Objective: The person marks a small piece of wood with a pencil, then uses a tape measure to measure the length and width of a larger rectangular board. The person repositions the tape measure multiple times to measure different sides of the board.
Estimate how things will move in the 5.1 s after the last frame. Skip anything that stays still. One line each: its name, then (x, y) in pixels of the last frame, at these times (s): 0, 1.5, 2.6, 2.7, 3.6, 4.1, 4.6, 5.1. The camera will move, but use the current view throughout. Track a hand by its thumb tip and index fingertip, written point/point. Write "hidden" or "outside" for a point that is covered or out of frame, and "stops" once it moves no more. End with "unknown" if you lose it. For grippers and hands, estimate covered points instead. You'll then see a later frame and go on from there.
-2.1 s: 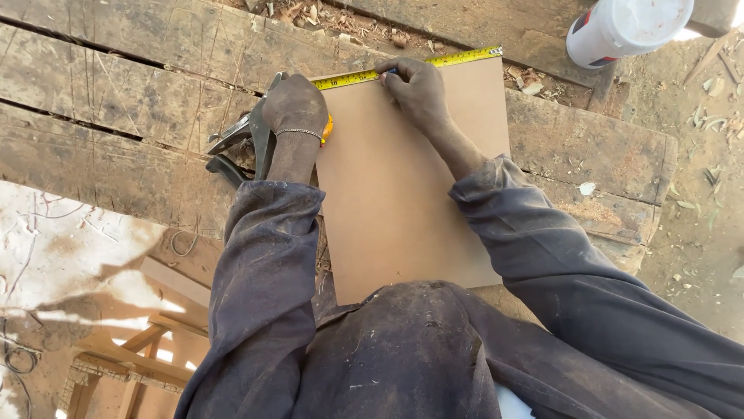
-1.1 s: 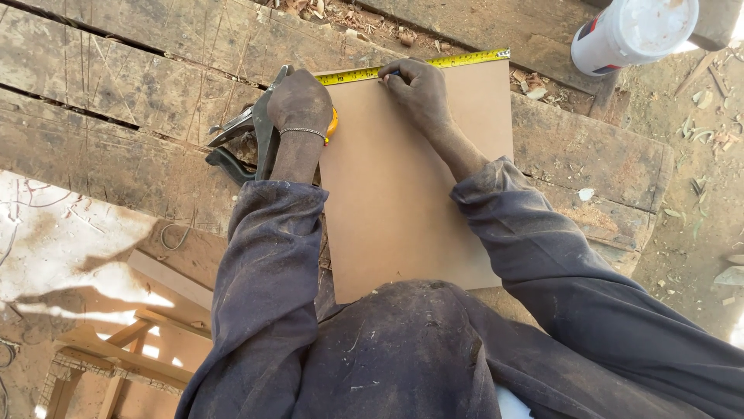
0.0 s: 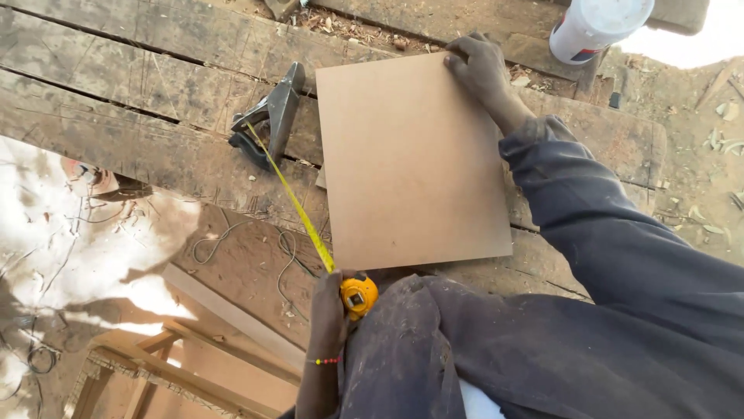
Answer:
yellow tape measure: (357, 294) (375, 185) (310, 229) (310, 230) (318, 226) stops
large rectangular brown board: (413, 161) (396, 132) (399, 141) stops
left hand: (341, 273)/(357, 274) (379, 154)/(379, 161) (304, 201)/(308, 210) (305, 200)/(306, 214) (312, 197)/(318, 195) stops
right hand: (450, 56)/(447, 49) (521, 108)/(522, 94) stops

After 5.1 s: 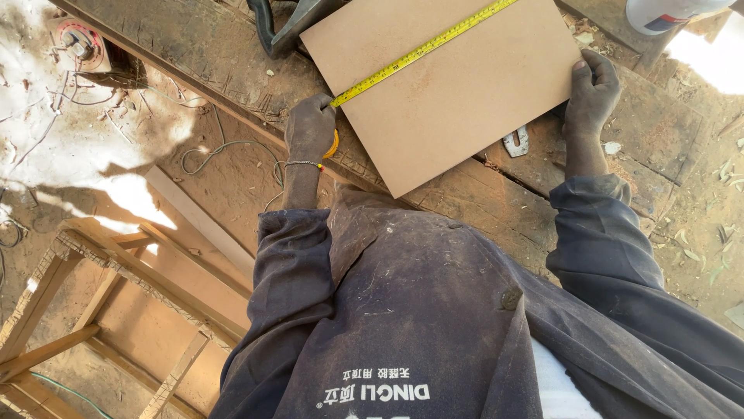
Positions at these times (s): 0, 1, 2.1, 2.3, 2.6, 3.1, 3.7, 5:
yellow tape measure: (331, 142) (332, 142) (331, 142) (331, 141) (331, 141) (331, 141) (329, 141) (493, 184)
left hand: (329, 107)/(336, 110) (330, 106)/(336, 109) (330, 106)/(335, 106) (329, 106)/(334, 109) (327, 107)/(334, 109) (327, 106)/(333, 110) (327, 106)/(332, 106) (481, 165)/(487, 165)

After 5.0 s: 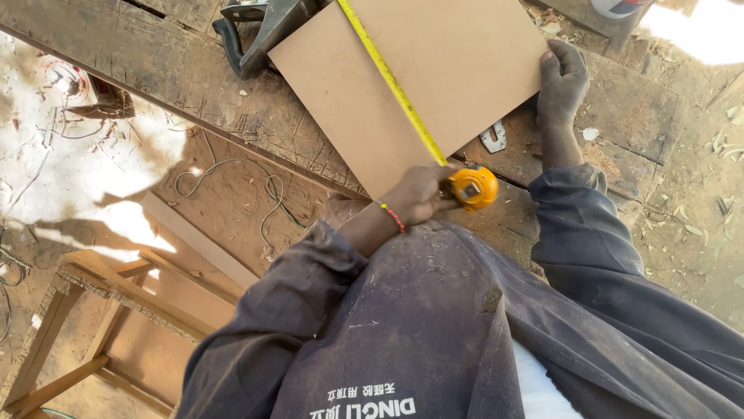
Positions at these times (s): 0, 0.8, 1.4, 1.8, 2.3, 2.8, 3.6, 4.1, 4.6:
yellow tape measure: (473, 186) (515, 193) (512, 191) (489, 190) (488, 222) (405, 164) (336, 236) (321, 225) (339, 206)
large rectangular brown board: (407, 68) (407, 68) (407, 68) (416, 77) (482, 105) (442, 96) stops
left hand: (459, 168)/(466, 167) (501, 174)/(506, 173) (498, 174)/(502, 173) (474, 166)/(484, 169) (478, 193)/(484, 196) (389, 145)/(398, 137) (359, 211)/(365, 220) (351, 202)/(344, 221) (360, 177)/(351, 185)
right hand: (549, 53)/(549, 43) (551, 58)/(552, 44) (551, 55)/(552, 42) (554, 71)/(557, 59) (574, 197)/(585, 187) (435, 233)/(432, 216) (564, 141)/(557, 125) (556, 129)/(551, 121) (547, 118)/(544, 121)

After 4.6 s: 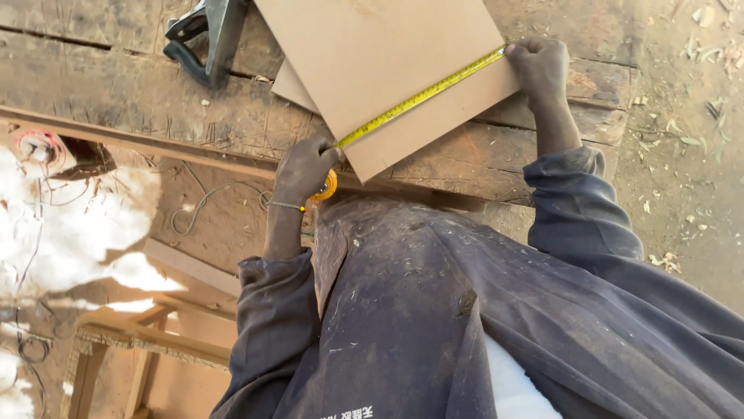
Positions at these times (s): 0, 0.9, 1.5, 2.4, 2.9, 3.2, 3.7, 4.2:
yellow tape measure: (324, 185) (341, 188) (343, 202) (335, 187) (339, 187) (415, 141) (473, 180) (498, 165)
left hand: (338, 151)/(331, 161) (340, 150)/(343, 159) (352, 169)/(346, 181) (344, 150)/(338, 163) (352, 149)/(353, 167) (414, 90)/(425, 99) (415, 97)/(401, 88) (420, 152)/(401, 93)
right hand: (509, 46)/(507, 52) (513, 46)/(507, 51) (526, 73)/(523, 73) (515, 52)/(511, 56) (549, 44)/(538, 42) (425, 98)/(405, 111) (456, 148)/(456, 163) (485, 131)/(484, 145)

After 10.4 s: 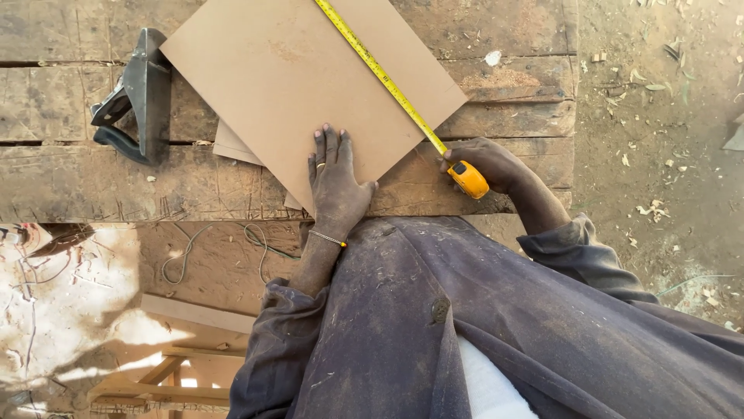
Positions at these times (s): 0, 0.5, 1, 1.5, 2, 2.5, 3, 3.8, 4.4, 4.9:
yellow tape measure: (468, 179) (461, 183) (447, 189) (446, 202) (436, 196) (432, 192) (403, 186) (335, 223) (295, 239) (295, 239)
left hand: (375, 187)/(344, 133) (375, 187)/(343, 133) (373, 185)/(342, 132) (376, 186)/(344, 134) (409, 164)/(410, 180) (428, 158)/(430, 176) (414, 143)/(417, 145) (358, 181)/(346, 207) (293, 211)/(294, 218) (297, 210)/(291, 220)
right hand: (443, 154)/(443, 164) (440, 153)/(440, 162) (424, 160)/(424, 169) (421, 168)/(425, 179) (411, 165)/(420, 182) (430, 159)/(431, 167) (461, 126)/(457, 130) (452, 75)/(443, 69) (448, 75)/(441, 66) (374, 134)/(362, 124)

